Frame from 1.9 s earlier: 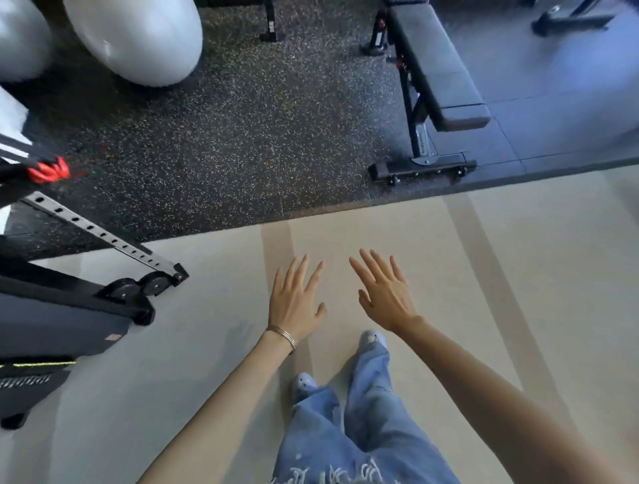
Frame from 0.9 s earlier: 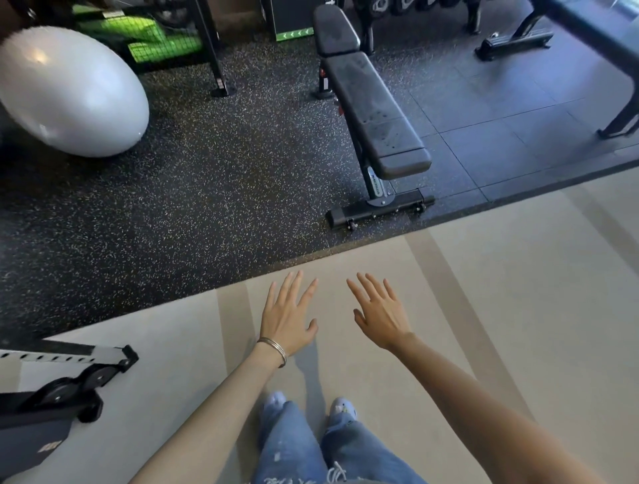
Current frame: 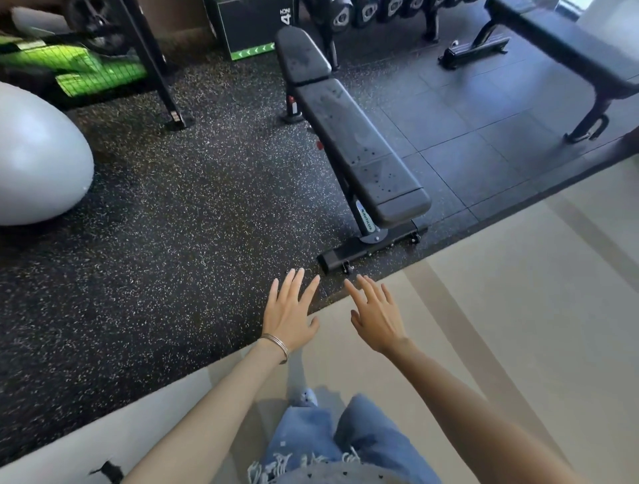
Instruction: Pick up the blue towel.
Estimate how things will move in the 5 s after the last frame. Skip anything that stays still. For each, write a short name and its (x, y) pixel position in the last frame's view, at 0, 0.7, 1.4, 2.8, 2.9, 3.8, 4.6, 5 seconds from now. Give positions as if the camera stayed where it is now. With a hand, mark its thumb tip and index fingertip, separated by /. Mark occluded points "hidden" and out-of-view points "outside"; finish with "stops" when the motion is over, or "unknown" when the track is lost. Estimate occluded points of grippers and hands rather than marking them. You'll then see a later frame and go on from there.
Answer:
left hand: (316, 312)/(315, 272) (315, 213)/(312, 183) (261, 140)/(254, 117) (219, 28)/(215, 12) (217, 24)/(213, 9) outside outside outside
right hand: (353, 308)/(349, 277) (349, 202)/(344, 179) (291, 134)/(288, 113) (240, 31)/(237, 19) (237, 25)/(235, 15) outside outside outside

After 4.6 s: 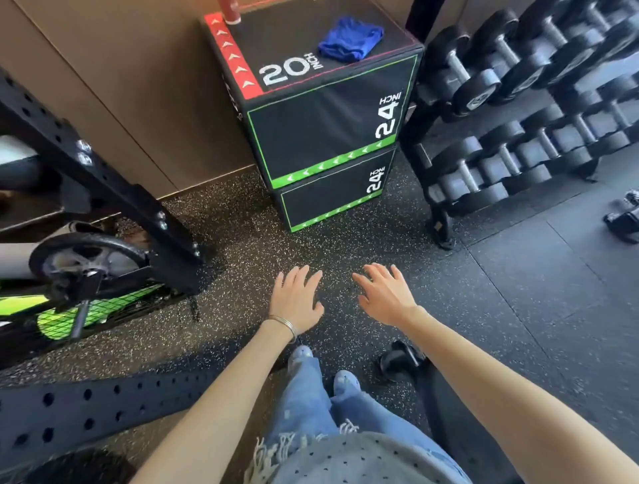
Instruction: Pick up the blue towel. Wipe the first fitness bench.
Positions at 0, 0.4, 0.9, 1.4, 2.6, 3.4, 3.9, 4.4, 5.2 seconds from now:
blue towel: (350, 39) (350, 39) (350, 39) (350, 39) (358, 51) (393, 101) (418, 206) (415, 313) (494, 377)
left hand: (320, 299)/(318, 267) (307, 228)/(309, 203) (302, 182)/(308, 162) (328, 111)/(330, 93) (317, 57)/(321, 42) (371, 71)/(390, 64) (412, 159)/(442, 164) (423, 250)/(453, 268) (500, 328)/(532, 345)
right hand: (358, 293)/(354, 268) (344, 228)/(343, 209) (331, 176)/(333, 161) (350, 100)/(347, 89) (335, 57)/(344, 54) (387, 104)/(402, 97) (400, 207)/(420, 211) (401, 306)/(418, 321) (491, 368)/(507, 382)

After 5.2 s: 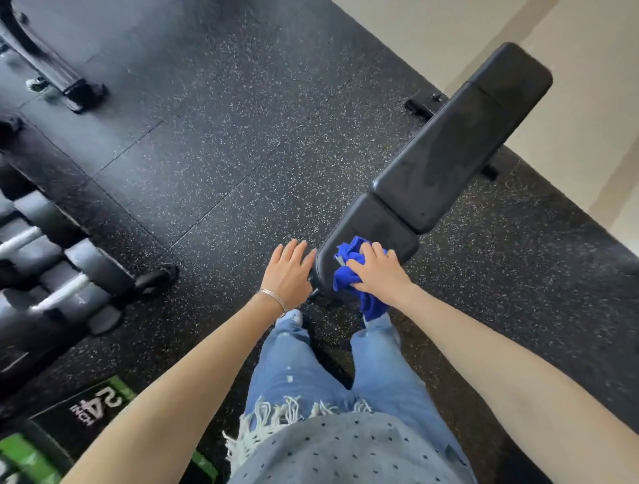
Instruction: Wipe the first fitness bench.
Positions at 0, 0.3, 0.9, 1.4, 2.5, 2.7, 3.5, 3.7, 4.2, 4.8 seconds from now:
blue towel: (356, 273) (378, 252) (374, 268) (355, 270) (342, 276) (358, 276) (376, 219) (343, 237) (391, 213) (411, 233)
left hand: (310, 278)/(314, 245) (331, 280)/(322, 251) (362, 307)/(337, 287) (345, 308)/(316, 294) (335, 317)/(307, 302) (337, 316)/(310, 300) (339, 275)/(313, 266) (340, 271)/(312, 261) (341, 256)/(316, 246) (339, 268)/(319, 250)
right hand: (351, 279)/(354, 260) (382, 263)/(378, 246) (372, 272)/(362, 257) (351, 295)/(338, 279) (339, 294)/(329, 283) (367, 286)/(356, 284) (367, 217)/(366, 206) (334, 246)/(326, 239) (387, 210)/(383, 203) (408, 232)/(403, 222)

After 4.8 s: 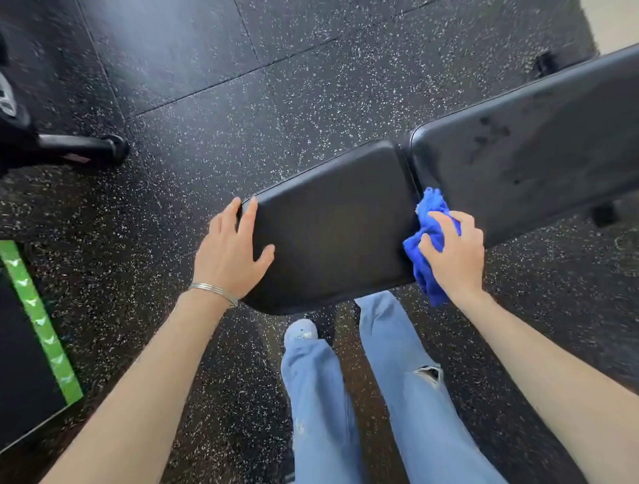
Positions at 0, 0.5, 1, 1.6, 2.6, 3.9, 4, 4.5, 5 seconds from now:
blue towel: (429, 245) (286, 230) (272, 286) (361, 182) (439, 135) (508, 123) (479, 150) (585, 188) (508, 218)
left hand: (269, 244)/(249, 197) (211, 300)/(189, 231) (197, 267)/(190, 220) (283, 210)/(271, 171) (389, 167)/(370, 132) (414, 176)/(404, 146) (415, 177)/(404, 142) (439, 181)/(443, 137) (426, 182)/(436, 144)
right hand: (427, 239)/(429, 219) (261, 231)/(264, 210) (256, 313)/(256, 298) (357, 184)/(354, 162) (435, 139)/(434, 121) (489, 137)/(498, 108) (464, 180)/(464, 145) (584, 183)/(607, 164) (524, 229)/(507, 217)

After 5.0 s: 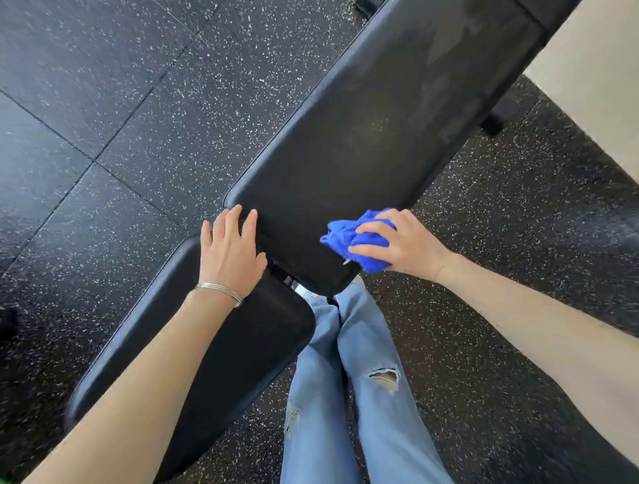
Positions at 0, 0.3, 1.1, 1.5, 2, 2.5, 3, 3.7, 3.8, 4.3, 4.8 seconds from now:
blue towel: (359, 239) (360, 212) (319, 271) (270, 174) (408, 41) (408, 16) (381, 53) (415, 81) (415, 115) (485, 65) (510, 67)
left hand: (260, 253)/(249, 209) (232, 250)/(219, 211) (235, 238)/(219, 205) (232, 213)/(209, 181) (286, 155)/(257, 130) (331, 110)/(296, 90) (349, 102)/(304, 73) (348, 114)/(308, 81) (349, 115)/(310, 80) (354, 114)/(311, 78) (371, 99)/(343, 51)
right hand: (380, 240)/(357, 241) (350, 239)/(350, 206) (324, 279)/(308, 280) (259, 184)/(247, 158) (397, 24)/(402, 0) (413, 31)/(397, 11) (375, 78)/(361, 60) (407, 102)/(396, 76) (418, 121)/(395, 120) (472, 91)/(478, 58) (504, 82)/(507, 48)

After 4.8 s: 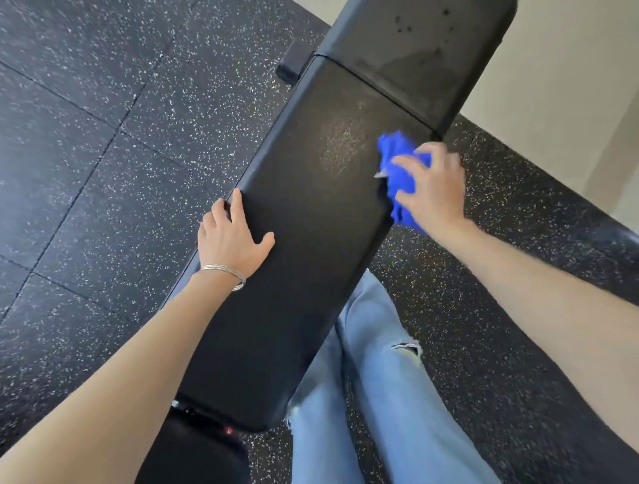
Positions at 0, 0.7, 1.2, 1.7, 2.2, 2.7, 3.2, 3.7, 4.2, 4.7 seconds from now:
blue towel: (404, 178) (401, 131) (360, 108) (432, 12) outside (349, 27) (351, 22) outside (351, 53) (454, 43)
left hand: (269, 231)/(231, 189) (297, 178)/(262, 140) (315, 144)/(282, 100) (330, 117)/(289, 81) (329, 104)/(288, 79) (329, 96)/(289, 80) (340, 85)/(304, 74) (341, 91)/(300, 69) (342, 105)/(299, 78) (356, 63)/(312, 41)
right hand: (402, 191)/(398, 160) (422, 137)/(396, 127) (373, 114)/(351, 109) (421, 1)/outside outside (351, 41)/(336, 15) (342, 43)/(333, 26) outside (366, 74)/(354, 50) (454, 73)/(451, 45)

